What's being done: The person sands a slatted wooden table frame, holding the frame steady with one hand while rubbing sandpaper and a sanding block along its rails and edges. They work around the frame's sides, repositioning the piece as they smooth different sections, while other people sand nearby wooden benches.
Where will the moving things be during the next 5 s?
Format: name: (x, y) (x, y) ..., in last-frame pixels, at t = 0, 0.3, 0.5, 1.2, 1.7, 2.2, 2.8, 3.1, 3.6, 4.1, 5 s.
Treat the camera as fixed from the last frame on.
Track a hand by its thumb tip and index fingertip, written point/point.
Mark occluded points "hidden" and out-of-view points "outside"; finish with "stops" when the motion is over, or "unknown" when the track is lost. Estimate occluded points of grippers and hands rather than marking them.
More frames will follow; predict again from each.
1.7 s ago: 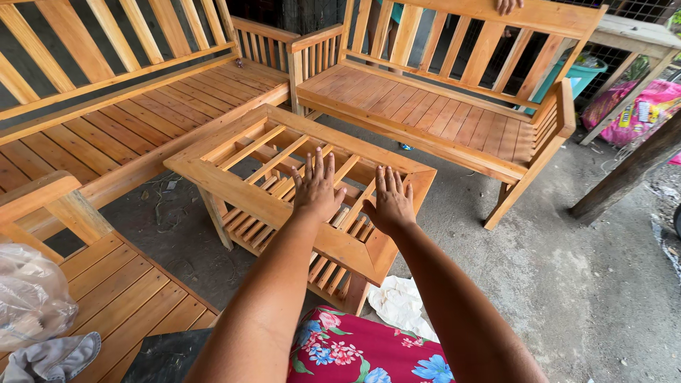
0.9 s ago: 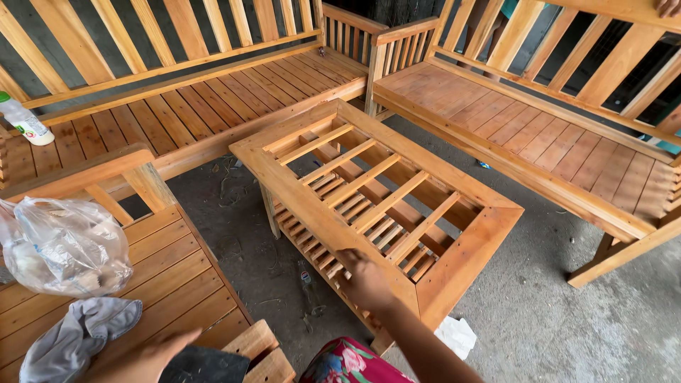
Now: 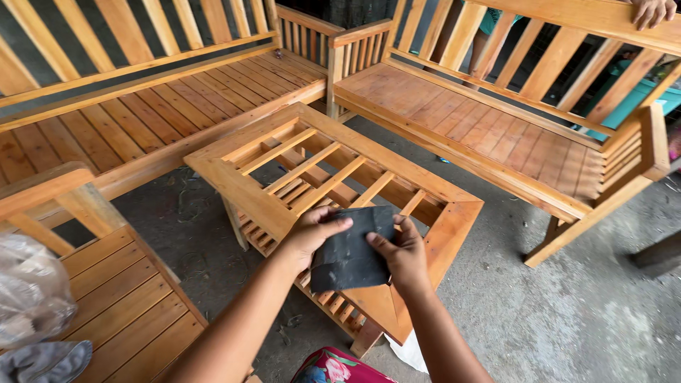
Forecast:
black sandpaper sheet: (353, 249) (371, 239) (375, 233) (354, 248) (352, 261) stops
small yellow sandpaper piece: hidden hidden hidden (418, 289) (444, 247) (443, 246) (408, 282) (438, 241) (445, 244) (435, 260) (440, 248)
left hand: (349, 220)/(346, 214) (347, 235)/(351, 232) (352, 235)/(355, 231) (339, 247)/(338, 242) (337, 266)/(341, 250) (340, 266)/(338, 252) (344, 273)/(342, 253) (368, 282)/(360, 252) stops
right hand: (372, 234)/(379, 220) (398, 228)/(397, 221) (408, 230)/(402, 222) (414, 307)/(412, 297) (426, 267)/(431, 243) (427, 269)/(429, 248) (387, 305)/(397, 277) (411, 252)/(427, 228) (410, 257)/(429, 236) (405, 279)/(424, 254) (416, 252)/(429, 238)

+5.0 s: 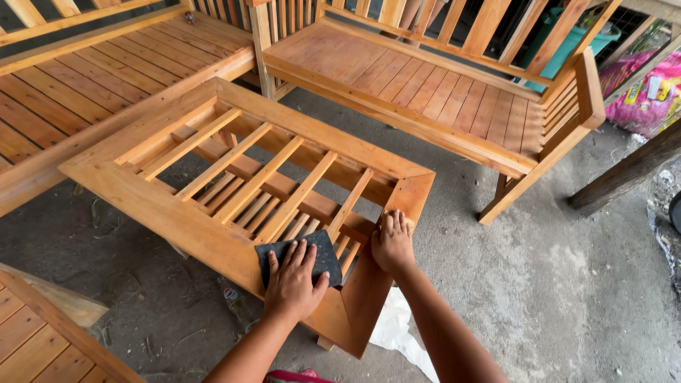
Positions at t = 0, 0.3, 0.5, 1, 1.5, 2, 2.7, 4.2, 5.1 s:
small yellow sandpaper piece: (397, 224) (364, 294) (369, 296) (395, 234) (399, 219) (395, 216) (397, 216) (379, 274) (359, 282)
right hand: (373, 233)/(385, 215) (340, 319)/(352, 282) (343, 325)/(358, 285) (362, 248)/(382, 221) (371, 227)/(385, 205) (369, 225)/(382, 202) (367, 223)/(385, 201) (349, 296)/(368, 266) (337, 316)/(345, 277)

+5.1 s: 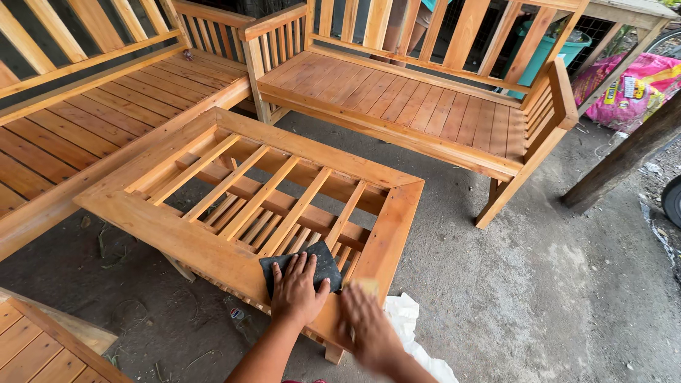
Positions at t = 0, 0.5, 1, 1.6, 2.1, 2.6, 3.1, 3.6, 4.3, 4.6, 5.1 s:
small yellow sandpaper piece: (362, 292) (364, 285) (385, 225) (369, 275) (361, 301) (384, 225) (367, 276) (366, 277) (384, 235) (358, 309) (395, 227)
right hand: (342, 327)/(348, 287) (344, 316)/(352, 280) (358, 235)/(372, 213) (349, 290)/(359, 261) (342, 333)/(349, 305) (364, 235)/(372, 217) (346, 303)/(354, 274) (344, 302)/(356, 273) (357, 249)/(373, 222) (334, 342)/(346, 305) (369, 236)/(385, 215)

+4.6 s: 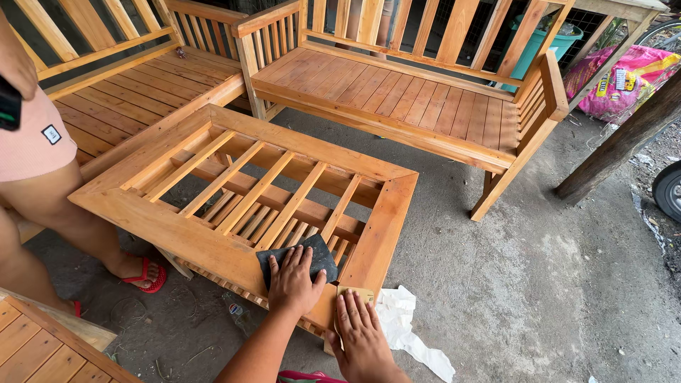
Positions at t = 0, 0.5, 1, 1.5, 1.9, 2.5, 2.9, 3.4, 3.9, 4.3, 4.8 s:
small yellow sandpaper piece: (355, 301) (391, 220) (366, 272) (376, 243) (371, 264) (359, 265) (379, 226) (363, 267) (383, 220) (356, 290) (383, 235)
right hand: (331, 334)/(343, 298) (365, 230)/(380, 209) (339, 292)/(354, 264) (348, 256)/(362, 229) (346, 284)/(356, 252) (338, 290)/(342, 258) (354, 238)/(364, 216) (341, 292)/(347, 261) (357, 227)/(368, 208) (333, 319)/(338, 283) (357, 249)/(369, 221)

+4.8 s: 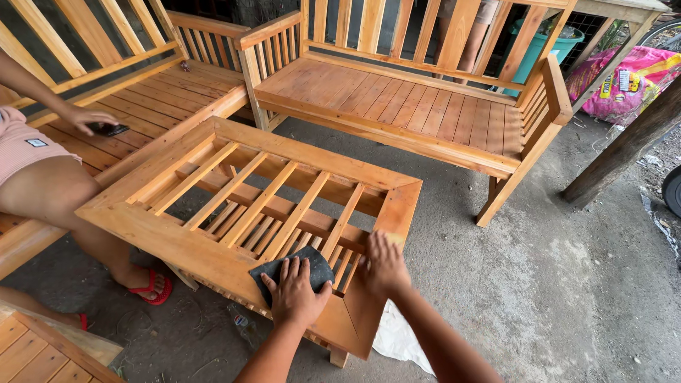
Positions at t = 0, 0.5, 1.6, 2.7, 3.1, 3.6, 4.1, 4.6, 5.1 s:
black sandpaper sheet: (293, 276) (289, 279) (286, 293) (292, 290) (288, 293) (281, 295) (274, 297) (270, 297) (265, 298)
small yellow sandpaper piece: (388, 244) (384, 248) (383, 230) (409, 194) (392, 215) (382, 220) (381, 223) (380, 234) (389, 204)
left hand: (327, 283)/(302, 257) (325, 285)/(300, 261) (326, 301)/(295, 275) (330, 298)/(297, 273) (324, 300)/(294, 272) (319, 303)/(289, 275) (312, 310)/(285, 279) (307, 314)/(282, 282) (302, 313)/(278, 282)
right hand: (362, 258)/(374, 229) (362, 265)/(372, 236) (367, 244)/(372, 216) (384, 203)/(396, 184) (371, 232)/(380, 208) (362, 237)/(371, 213) (358, 240)/(369, 216) (359, 254)/(369, 228) (364, 220)/(379, 197)

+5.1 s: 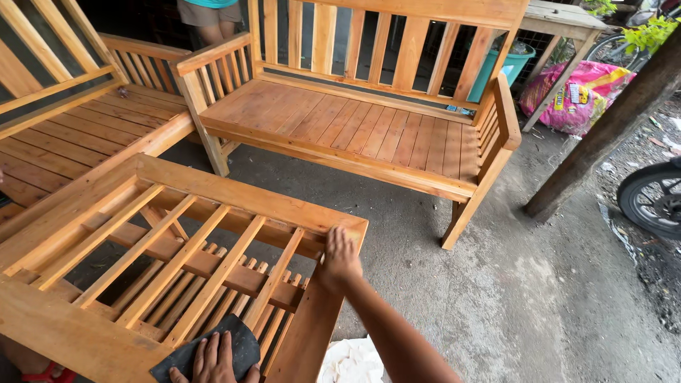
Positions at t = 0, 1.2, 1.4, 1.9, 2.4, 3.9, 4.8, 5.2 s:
small yellow sandpaper piece: (345, 237) (354, 224) (347, 236) (352, 225) (357, 223) (341, 248) (345, 234) (353, 226)
right hand: (317, 256)/(334, 230) (325, 235)/(341, 214) (318, 252)/(335, 228) (326, 236)/(342, 215) (331, 229)/(348, 210) (319, 273)/(328, 245) (324, 247)/(336, 223) (331, 238)/(344, 217)

